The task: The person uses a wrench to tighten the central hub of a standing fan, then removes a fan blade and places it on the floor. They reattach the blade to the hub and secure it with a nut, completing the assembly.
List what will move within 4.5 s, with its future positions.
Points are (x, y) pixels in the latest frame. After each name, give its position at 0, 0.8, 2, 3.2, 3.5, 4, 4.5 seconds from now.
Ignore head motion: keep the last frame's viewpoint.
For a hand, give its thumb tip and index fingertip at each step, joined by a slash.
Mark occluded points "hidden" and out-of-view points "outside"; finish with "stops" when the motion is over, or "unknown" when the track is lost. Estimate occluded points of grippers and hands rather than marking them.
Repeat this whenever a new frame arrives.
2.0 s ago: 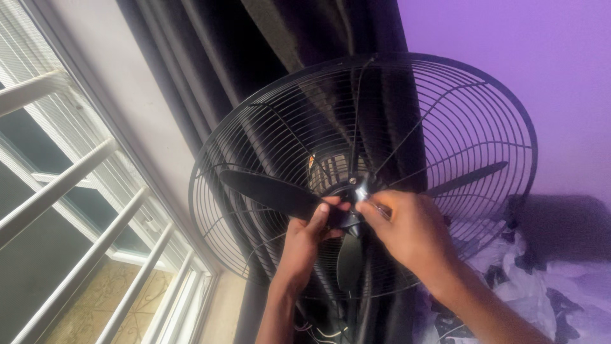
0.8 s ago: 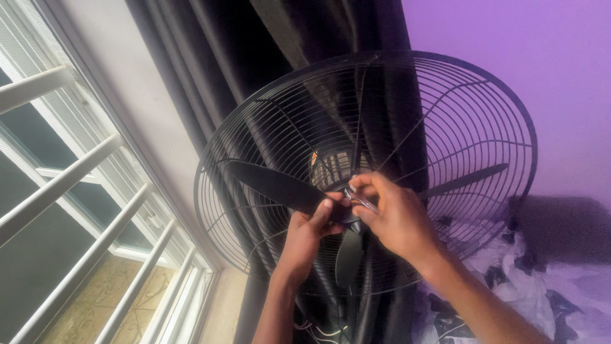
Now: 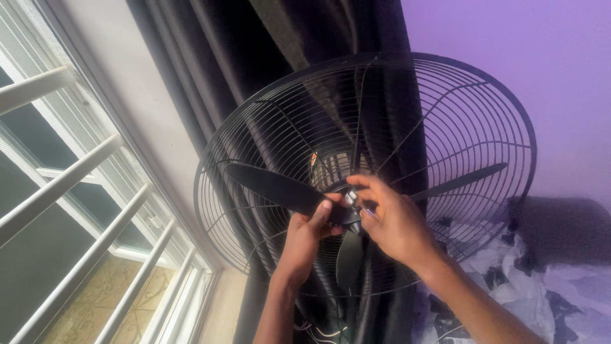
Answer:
silver open-ended wrench: (363, 207) (365, 200) (362, 203) (363, 232) (299, 295) outside outside
left hand: (326, 201)/(341, 198) (325, 201)/(340, 197) (326, 201)/(341, 198) (293, 242)/(313, 250) (269, 300)/(275, 295) outside outside
right hand: (362, 215)/(352, 175) (347, 210)/(354, 184) (348, 207)/(354, 193) (335, 237)/(333, 226) (278, 303)/(273, 289) outside outside

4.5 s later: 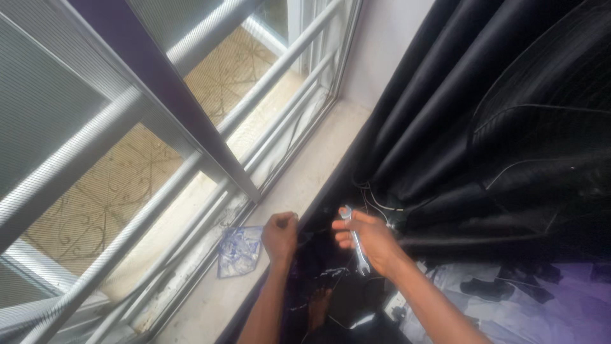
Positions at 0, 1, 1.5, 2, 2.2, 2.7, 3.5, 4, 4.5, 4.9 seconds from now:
silver open-ended wrench: (356, 241) (325, 220) (310, 205) (304, 207) (290, 208) stops
black three-blade fan propeller: outside outside outside outside outside outside outside (560, 252) (500, 250) (434, 263)
left hand: (294, 215)/(290, 215) (282, 210)/(273, 203) (294, 216)/(281, 203) (299, 225)/(284, 207) (295, 224)/(281, 210) (409, 179)/(407, 183) outside (521, 252)/(521, 221) (477, 252)/(477, 222) (404, 241)/(413, 232)
right hand: (345, 222)/(339, 214) (323, 206)/(323, 206) (317, 194)/(315, 199) (313, 204)/(311, 201) (328, 220)/(323, 215) (486, 263)/(472, 258) outside outside (542, 291)/(534, 254) (504, 316)/(487, 288)

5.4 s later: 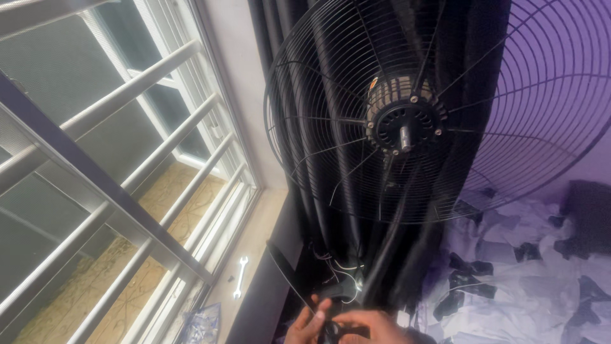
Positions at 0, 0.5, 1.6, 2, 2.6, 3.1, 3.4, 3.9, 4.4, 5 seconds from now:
black three-blade fan propeller: (327, 330) hidden (323, 303) (327, 325) (345, 311) (343, 326) (338, 326) (338, 325) (337, 317) (338, 313)
left hand: (318, 310)/(317, 297) (324, 311)/(328, 303) (312, 305)/(306, 292) (335, 332)/(320, 309) (343, 333)/(332, 324) outside/(331, 338) outside/(326, 335) (331, 343)/(326, 332) (331, 333)/(325, 323) (331, 334)/(322, 323)
right hand: (342, 341)/(334, 323) (346, 331)/(348, 326) (356, 314)/(353, 299) (340, 341)/(328, 314) (353, 315)/(351, 305) (352, 328)/(349, 320) (347, 327)/(344, 322) (348, 326)/(344, 322) (346, 319)/(342, 314) (359, 322)/(357, 313)

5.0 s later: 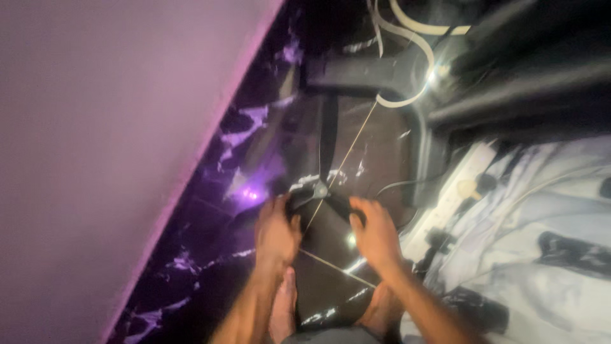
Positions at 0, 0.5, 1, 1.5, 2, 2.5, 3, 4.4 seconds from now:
right hand: (353, 219)/(355, 202) (431, 298)/(427, 278) unknown

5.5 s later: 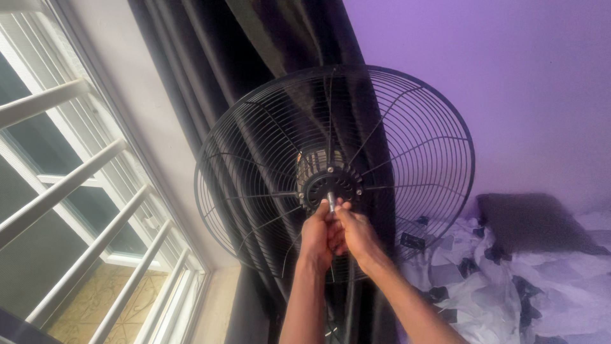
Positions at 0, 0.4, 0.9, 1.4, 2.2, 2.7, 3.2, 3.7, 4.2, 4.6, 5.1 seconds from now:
left hand: (324, 200)/(343, 204) (326, 200)/(342, 206) (320, 201)/(336, 201) (308, 203)/(315, 199) (211, 166)/(209, 171) (210, 166)/(210, 172) (221, 205)/(222, 201) (218, 199)/(219, 198) (221, 218)/(210, 214) (221, 228)/(224, 223) (223, 230)/(224, 227)
right hand: (339, 205)/(326, 221) (333, 205)/(328, 220) (340, 205)/(327, 219) (337, 204)/(330, 216) (342, 210)/(373, 158) (340, 203)/(371, 152) (334, 206)/(366, 164) (335, 209)/(362, 162) (365, 180)/(389, 160) (435, 158)/(445, 144) (434, 169)/(458, 149)

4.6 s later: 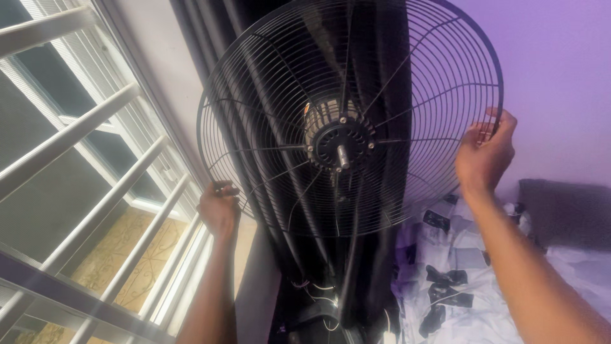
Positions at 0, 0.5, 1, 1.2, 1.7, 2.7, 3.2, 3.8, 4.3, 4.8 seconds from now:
left hand: (225, 190)/(229, 184) (227, 192)/(228, 189) (297, 206)/(290, 197) (307, 202)/(303, 196) (312, 208)/(310, 197) (335, 193)/(335, 184) (318, 267)/(322, 264) outside outside outside
right hand: (476, 129)/(492, 112) (474, 141)/(512, 116) (345, 144)/(332, 161) (342, 147)/(333, 163) (342, 148)/(336, 165) (362, 164)/(359, 182) (337, 264)/(334, 269) outside outside outside

